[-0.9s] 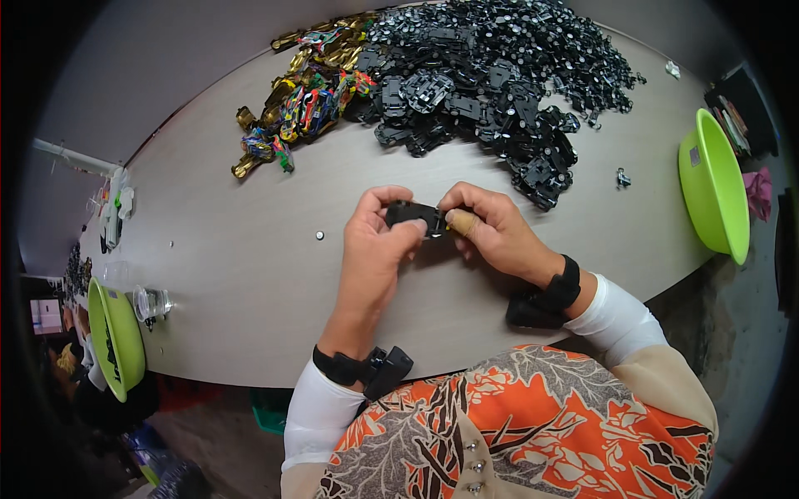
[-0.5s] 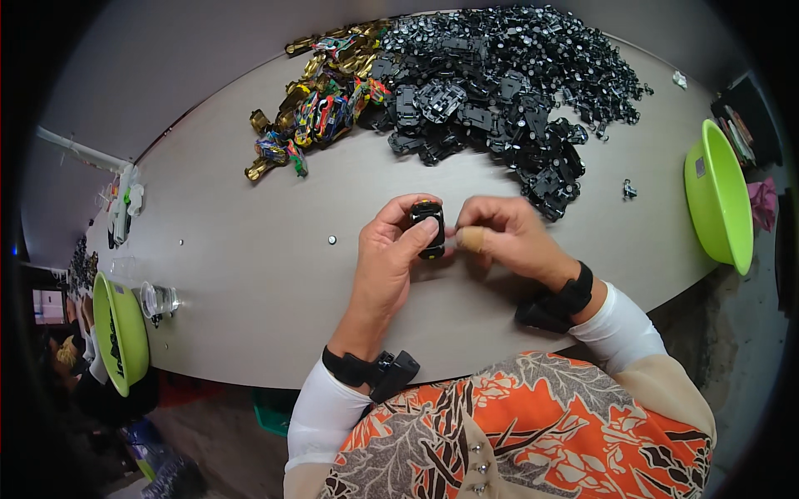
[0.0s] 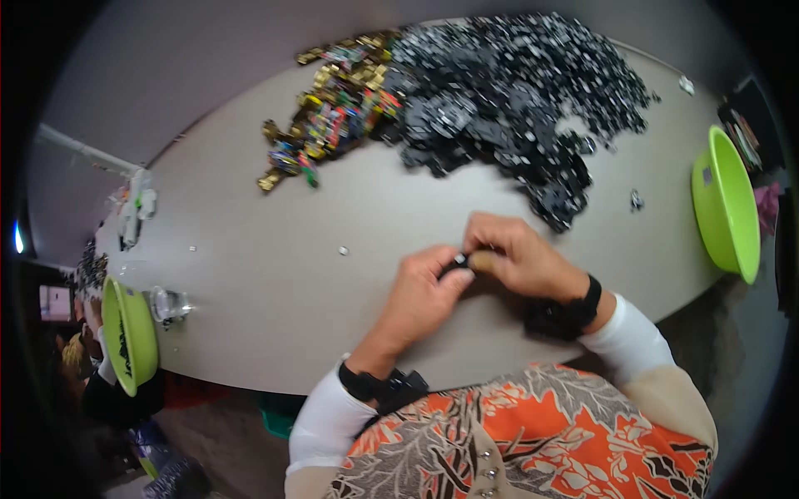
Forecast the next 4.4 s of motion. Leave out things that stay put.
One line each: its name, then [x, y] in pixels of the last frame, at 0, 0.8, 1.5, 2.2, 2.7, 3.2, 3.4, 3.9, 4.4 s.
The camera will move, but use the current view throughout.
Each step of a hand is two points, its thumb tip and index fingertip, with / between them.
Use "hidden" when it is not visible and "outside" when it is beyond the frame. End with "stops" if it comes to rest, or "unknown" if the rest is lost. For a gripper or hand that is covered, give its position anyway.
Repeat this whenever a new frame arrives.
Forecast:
green, red and purple toy car shell: [308, 171] [308, 171] [319, 189] [450, 239] [470, 236] [442, 237] [442, 241] [450, 251] [460, 227]
black toy car chassis: hidden hidden [442, 226] [428, 267] [424, 260] [425, 256] [423, 258] [446, 269] [439, 257]
left hand: [467, 274]/[467, 269] [309, 431]/[295, 409] [316, 200]/[314, 188] [416, 251]/[415, 218] [420, 275]/[426, 250] [434, 257]/[434, 233] [437, 261]/[436, 231] [428, 250]/[442, 243] [459, 261]/[456, 248]
right hand: [474, 260]/[474, 253] [452, 146]/[436, 127] [457, 219]/[443, 213] [467, 244]/[458, 234] [476, 239]/[474, 245] [456, 230]/[458, 232] [458, 256]/[455, 235] [481, 252]/[456, 235] [460, 241]/[464, 220]

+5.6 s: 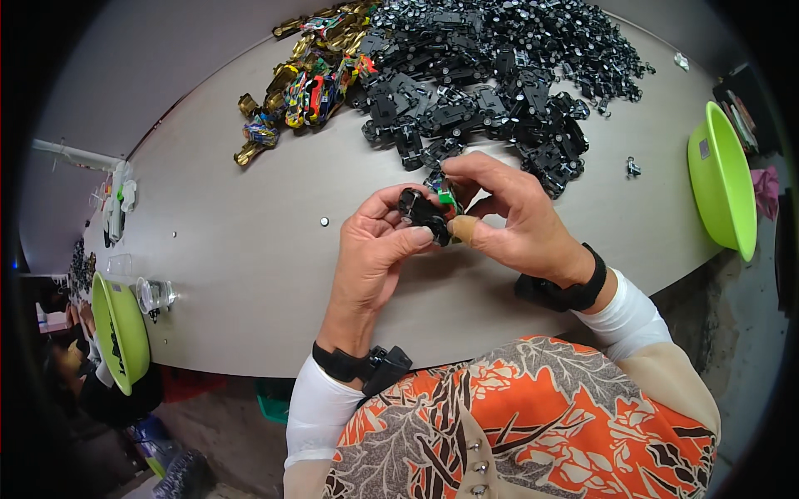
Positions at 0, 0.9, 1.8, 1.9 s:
green, red and purple toy car shell: [447, 201] [439, 220] [446, 244] [448, 246]
black toy car chassis: [426, 217] [436, 227] [440, 248] [441, 249]
left hand: [428, 233]/[422, 189] [433, 226]/[440, 197] [441, 242]/[448, 221] [439, 241]/[447, 220]
right hand: [460, 222]/[445, 173] [448, 226]/[434, 199] [458, 226]/[450, 203] [458, 226]/[451, 203]

